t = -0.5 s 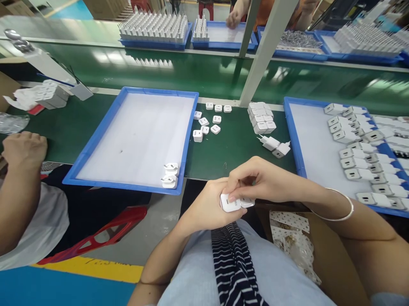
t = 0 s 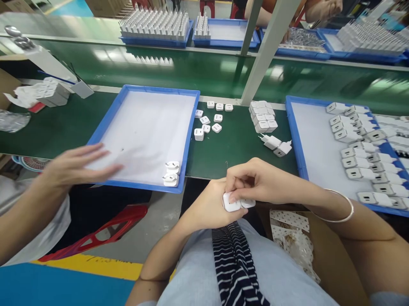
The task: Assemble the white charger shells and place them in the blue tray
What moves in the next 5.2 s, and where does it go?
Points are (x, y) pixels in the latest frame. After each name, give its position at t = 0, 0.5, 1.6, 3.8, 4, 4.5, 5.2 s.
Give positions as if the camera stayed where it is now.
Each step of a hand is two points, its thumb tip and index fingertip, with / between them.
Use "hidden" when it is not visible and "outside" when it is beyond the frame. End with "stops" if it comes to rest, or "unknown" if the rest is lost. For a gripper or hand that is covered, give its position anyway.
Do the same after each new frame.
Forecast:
pair of white chargers: (238, 201) (236, 202) (193, 194) (174, 167) stops
pair of white chargers: (356, 167) (356, 167) (356, 167) (353, 160) (368, 152) (241, 162) (236, 191)
left hand: (246, 209)/(248, 201) (248, 212)/(247, 202) (206, 201)/(205, 177) unknown
right hand: (229, 200)/(233, 198) (228, 195)/(232, 187) (202, 182)/(183, 186) (354, 170)/(347, 152) (352, 166)/(364, 146) (232, 177)/(244, 156) (240, 175)/(237, 169)

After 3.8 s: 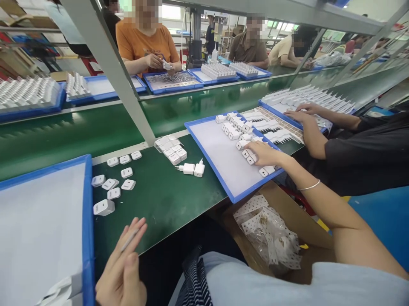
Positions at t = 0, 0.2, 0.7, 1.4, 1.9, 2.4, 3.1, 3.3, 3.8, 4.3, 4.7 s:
pair of white chargers: (250, 156) (249, 150) (146, 242) (143, 299) (132, 304) outside outside outside outside outside (150, 301)
white charger cap: hidden hidden hidden (156, 254) (160, 242) (156, 286) (160, 281) (161, 280) (165, 283) (172, 283) (173, 276)
white charger cap: hidden hidden hidden hidden (148, 252) (150, 258) (152, 255) (154, 256) (157, 258) (162, 258) (162, 240)
right hand: (255, 161)/(245, 151) (250, 163)/(246, 146) (161, 250)/(164, 216) (152, 260)/(150, 249) (161, 241)/(158, 246) (157, 282)/(147, 285) (155, 282)/(154, 280) (156, 283)/(159, 275) (157, 290)/(168, 276) (163, 266)/(166, 243) (162, 243)/(157, 242)

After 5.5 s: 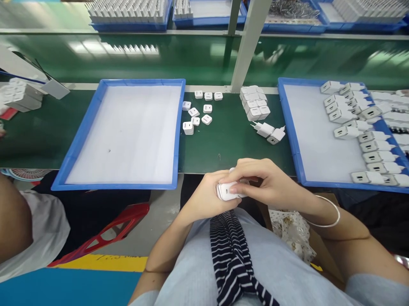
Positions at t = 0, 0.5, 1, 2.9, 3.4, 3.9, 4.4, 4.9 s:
pair of white chargers: (230, 190) (235, 193) (236, 195) hidden hidden (161, 169) stops
pair of white chargers: (373, 178) (373, 178) (373, 178) hidden (371, 146) (360, 123) (365, 123) (261, 156)
white charger: (346, 132) (346, 132) (346, 132) hidden hidden hidden (328, 125) (328, 133)
right hand: (229, 188)/(223, 187) (233, 192)/(232, 188) (234, 188)/(232, 178) (339, 154)/(331, 134) (356, 155)/(344, 144) (343, 139)/(340, 120) (322, 144)/(348, 124) (244, 171)/(261, 150)

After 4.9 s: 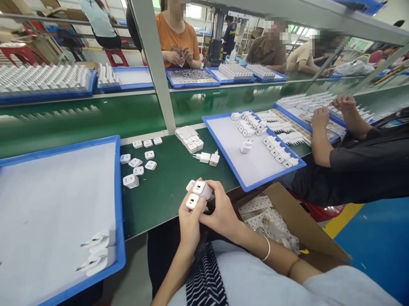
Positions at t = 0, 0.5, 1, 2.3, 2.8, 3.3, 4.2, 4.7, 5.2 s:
pair of white chargers: (197, 195) (167, 210) (182, 243) (177, 243) (179, 242) (159, 238) (165, 252) (163, 253) (167, 249)
white charger cap: (190, 185) (169, 197) (178, 217) (180, 237) (182, 236) (167, 228) (171, 243) (170, 242) (174, 241)
small stack of white caps: (138, 171) (138, 171) (138, 171) (138, 171) (138, 171) (138, 171) (140, 176) (142, 176) (153, 214)
left hand: (205, 195)/(198, 181) (185, 206)/(181, 192) (197, 252)/(195, 227) (191, 246)/(190, 219) (192, 244)/(191, 221) (177, 238)/(171, 220) (178, 255)/(173, 233) (177, 253)/(173, 232) (183, 252)/(177, 227)
right hand: (198, 209)/(202, 185) (190, 237)/(176, 200) (177, 217)/(181, 219) (180, 234)/(174, 237) (179, 236)/(180, 227) (164, 201)/(163, 193) (146, 182)/(145, 176) (147, 182)/(143, 174) (150, 219)/(158, 215)

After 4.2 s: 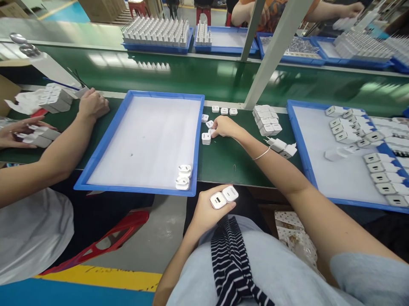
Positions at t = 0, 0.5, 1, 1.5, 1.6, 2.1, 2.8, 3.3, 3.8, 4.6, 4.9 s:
pair of white chargers: (224, 197) (224, 196) (239, 194) (245, 195) (241, 192) (242, 202) (244, 201) (248, 201) (247, 203) (250, 200) (248, 200)
white charger cap: (230, 194) (230, 192) (248, 193) (253, 194) (249, 190) (251, 201) (253, 199) hidden hidden hidden hidden
small stack of white caps: (212, 132) (214, 132) (242, 163) (256, 176) (256, 174) (254, 181) (256, 179) (249, 180) (245, 181) hidden hidden
left hand: (236, 205)/(233, 188) (236, 203)/(233, 187) (252, 204)/(254, 183) (263, 213)/(263, 190) (258, 208)/(259, 187) (258, 219)/(260, 195) (262, 216)/(261, 192) (268, 212)/(266, 196) (264, 210)/(263, 199) (261, 205)/(257, 199) (262, 208)/(259, 196)
right hand: (213, 139)/(214, 134) (215, 139)/(214, 131) (238, 165)/(233, 167) (249, 180)/(236, 176) (261, 184)/(238, 177) (248, 180)/(248, 176) (263, 178)/(259, 178) (249, 203)/(257, 206) (244, 203)/(252, 206) (244, 200)/(245, 196) (242, 198)/(248, 192)

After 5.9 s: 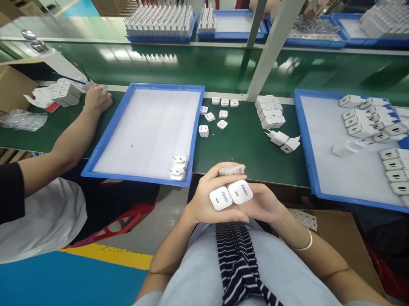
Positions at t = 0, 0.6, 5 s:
pair of white chargers: (231, 196) (188, 145) (195, 134)
small stack of white caps: (231, 170) (124, 173) hidden
left hand: (249, 217)/(250, 179) (128, 206)/(143, 169) unknown
right hand: (243, 185)/(223, 181) (187, 160)/(183, 132) (270, 172)/(312, 144)

